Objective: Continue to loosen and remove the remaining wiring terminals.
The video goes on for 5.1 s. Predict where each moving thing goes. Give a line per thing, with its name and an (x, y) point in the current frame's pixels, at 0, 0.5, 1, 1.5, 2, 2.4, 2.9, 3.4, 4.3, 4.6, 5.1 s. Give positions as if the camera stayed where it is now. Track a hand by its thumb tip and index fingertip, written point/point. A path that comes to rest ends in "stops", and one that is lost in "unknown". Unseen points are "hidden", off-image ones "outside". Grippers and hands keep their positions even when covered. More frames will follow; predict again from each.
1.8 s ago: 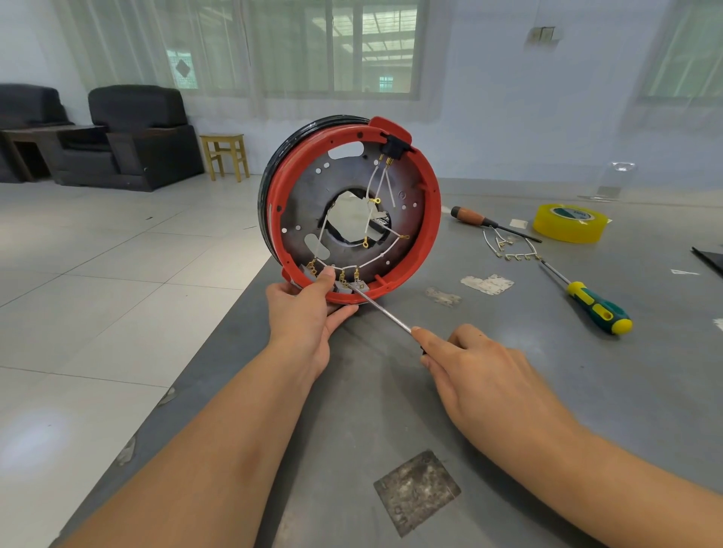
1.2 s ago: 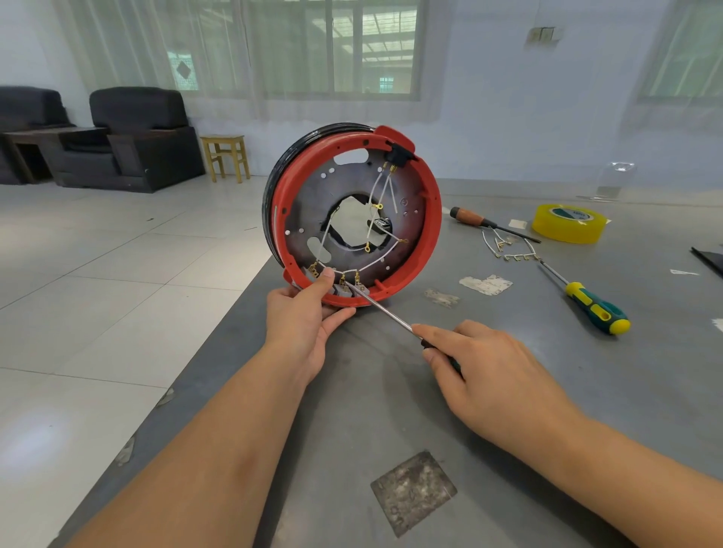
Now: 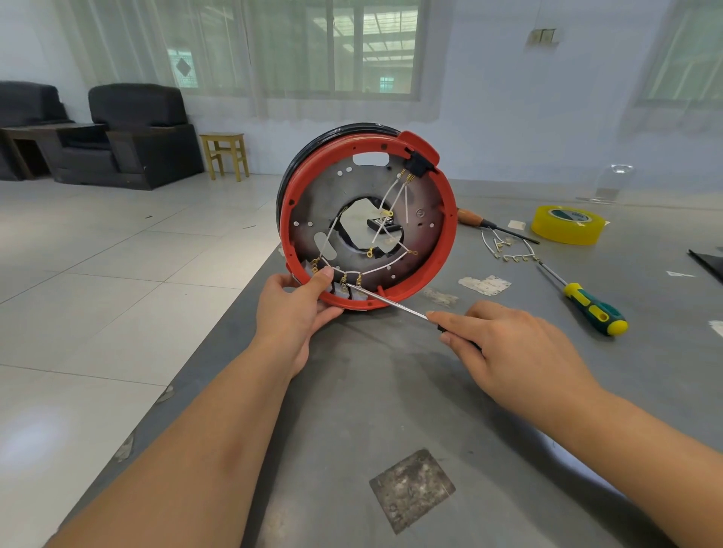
red-rimmed round appliance housing with wiring: (367, 217) (364, 217) (364, 217) (367, 217) (362, 216) (364, 217) (371, 219) (367, 218) (354, 216) stops
teal and black screwdriver: (433, 321) (432, 321) (433, 324) (433, 324) (431, 322) (433, 330) (435, 326) (433, 329) (418, 222) (409, 214) (404, 215)
right hand: (447, 332)/(421, 307) (446, 335)/(426, 314) (446, 333)/(424, 314) (445, 334)/(421, 311) (443, 335)/(422, 307) (444, 335)/(421, 317) (445, 332)/(423, 314) (444, 333)/(425, 317) (433, 170)/(459, 160) (428, 170)/(446, 148) (421, 172)/(443, 156)

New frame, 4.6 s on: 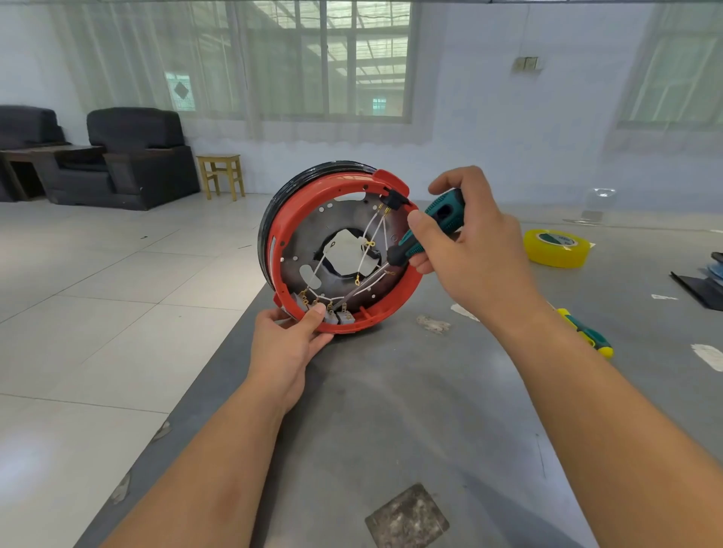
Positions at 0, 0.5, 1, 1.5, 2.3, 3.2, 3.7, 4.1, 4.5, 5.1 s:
red-rimmed round appliance housing with wiring: (343, 247) (344, 247) (336, 245) (328, 244) (352, 247) (353, 247) (338, 245) (332, 245) (328, 244) (341, 246)
teal and black screwdriver: (400, 253) (395, 255) (403, 294) (394, 312) (405, 293) (407, 289) (394, 307) (390, 316) (394, 310) (402, 305)
right hand: (416, 213)/(433, 193) (410, 215)/(430, 201) (421, 286)/(442, 259) (418, 328)/(435, 292) (422, 294)/(441, 263) (425, 287)/(450, 252) (413, 316)/(436, 279) (411, 334)/(428, 298) (418, 322)/(438, 290) (425, 312)/(446, 278)

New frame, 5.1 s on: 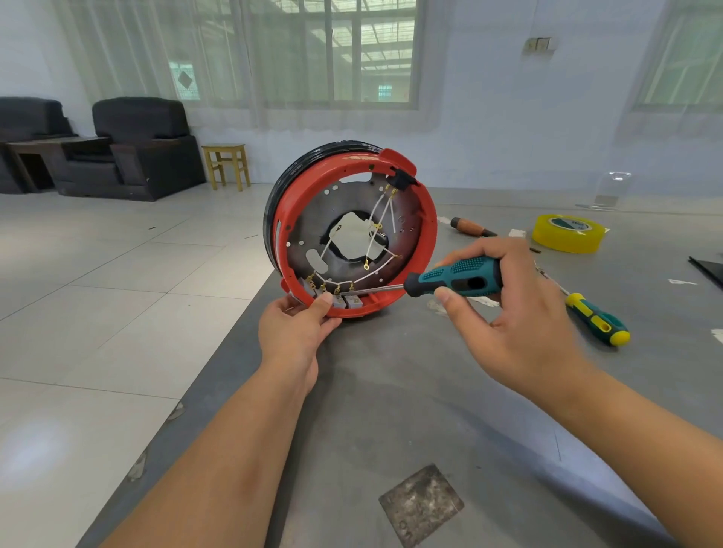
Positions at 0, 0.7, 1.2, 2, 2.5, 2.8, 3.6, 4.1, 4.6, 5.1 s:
red-rimmed round appliance housing with wiring: (350, 229) (339, 225) (337, 224) (338, 224) (339, 224) (330, 222) (336, 221) (332, 220) (314, 216) (309, 216)
teal and black screwdriver: (416, 285) (416, 287) (416, 286) (412, 286) (416, 288) (410, 295) (408, 293) (403, 298) (393, 312) (389, 319)
left hand: (328, 296)/(314, 293) (320, 294)/(318, 294) (318, 292)/(322, 292) (316, 292)/(321, 292) (318, 295)/(322, 294) (315, 294)/(317, 294) (316, 291)/(320, 291) (314, 291)/(317, 291) (308, 290)/(312, 291) (306, 291)/(309, 291)
right hand: (438, 293)/(461, 257) (443, 298)/(467, 265) (442, 296)/(461, 260) (434, 297)/(451, 262) (441, 300)/(462, 265) (436, 309)/(457, 275) (432, 311)/(450, 273) (426, 319)/(442, 281) (419, 342)/(433, 305) (412, 354)/(429, 322)

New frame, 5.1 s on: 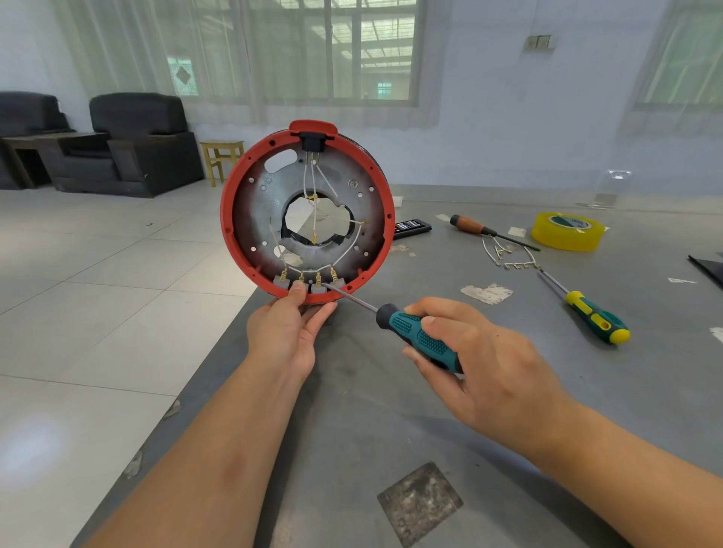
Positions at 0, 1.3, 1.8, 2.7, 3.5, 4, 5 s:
red-rimmed round appliance housing with wiring: (308, 212) (342, 221) (332, 217) (322, 214) (341, 216) (353, 217) (339, 215)
teal and black screwdriver: (389, 316) (423, 312) (416, 319) (405, 322) (417, 317) (423, 311) (410, 315)
left hand: (305, 288)/(308, 288) (310, 285)/(308, 282) (309, 287)/(310, 284) (307, 288)/(307, 285) (318, 292)/(321, 288) (324, 288)/(328, 289) (318, 287)/(321, 289)
right hand: (411, 351)/(429, 319) (441, 322)/(423, 303) (432, 333)/(415, 314) (421, 338)/(412, 316) (434, 325)/(421, 318) (439, 316)/(429, 311) (437, 327)/(419, 307)

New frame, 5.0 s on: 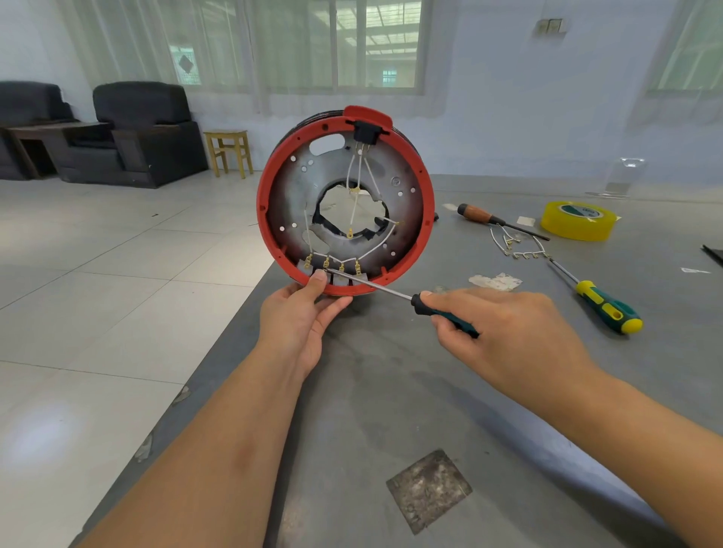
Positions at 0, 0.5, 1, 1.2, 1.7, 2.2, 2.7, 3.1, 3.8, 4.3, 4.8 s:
red-rimmed round appliance housing with wiring: (346, 202) (337, 200) (348, 206) (365, 211) (358, 212) (344, 219) (327, 214) (329, 216) (337, 214) (346, 219) (353, 220)
teal and black screwdriver: (419, 303) (412, 307) (425, 302) (423, 305) (426, 308) (430, 312) (432, 309) (432, 312) (436, 310) stops
left hand: (324, 276)/(328, 277) (323, 274)/(328, 276) (325, 275)/(319, 271) (332, 276)/(314, 264) (313, 264)/(326, 275) (315, 288)/(326, 288) (322, 288)/(338, 299) (322, 294)/(330, 295) (318, 281)/(323, 291) (322, 289)/(325, 293) (323, 290)/(325, 293)
right hand: (446, 315)/(429, 295) (443, 326)/(426, 304) (439, 308)/(430, 296) (439, 310)/(429, 302) (442, 313)/(433, 305) (445, 316)/(436, 309) (448, 314)/(438, 305) (449, 316)/(438, 304) (451, 315)/(441, 301) stops

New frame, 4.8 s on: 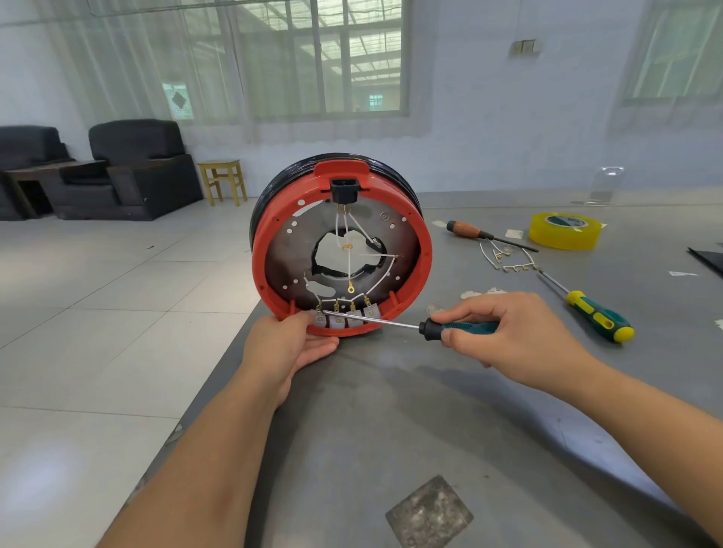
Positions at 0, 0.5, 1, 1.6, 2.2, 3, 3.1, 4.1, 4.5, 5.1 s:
red-rimmed round appliance housing with wiring: (341, 245) (342, 246) (342, 247) (333, 245) (327, 245) (319, 243) (321, 243) (314, 239) (301, 235) (310, 236)
teal and black screwdriver: (429, 329) (426, 328) (426, 330) (421, 333) (412, 338) (402, 340) (406, 339) (388, 368) (374, 378) (385, 373)
left hand: (316, 317)/(318, 319) (318, 316)/(322, 320) (307, 311)/(314, 312) (293, 316)/(303, 317) (289, 316)/(297, 316) (280, 318)/(285, 312) (279, 318)/(286, 313) (277, 315)/(284, 314) (276, 315)/(283, 313) (280, 317)/(291, 314)
right hand: (447, 333)/(433, 321) (444, 337)/(426, 323) (444, 338)/(427, 325) (441, 343)/(423, 328) (439, 346)/(419, 334) (430, 354)/(409, 337) (428, 350)/(409, 330) (395, 383)/(387, 360) (379, 404)/(362, 362) (392, 392)/(371, 352)

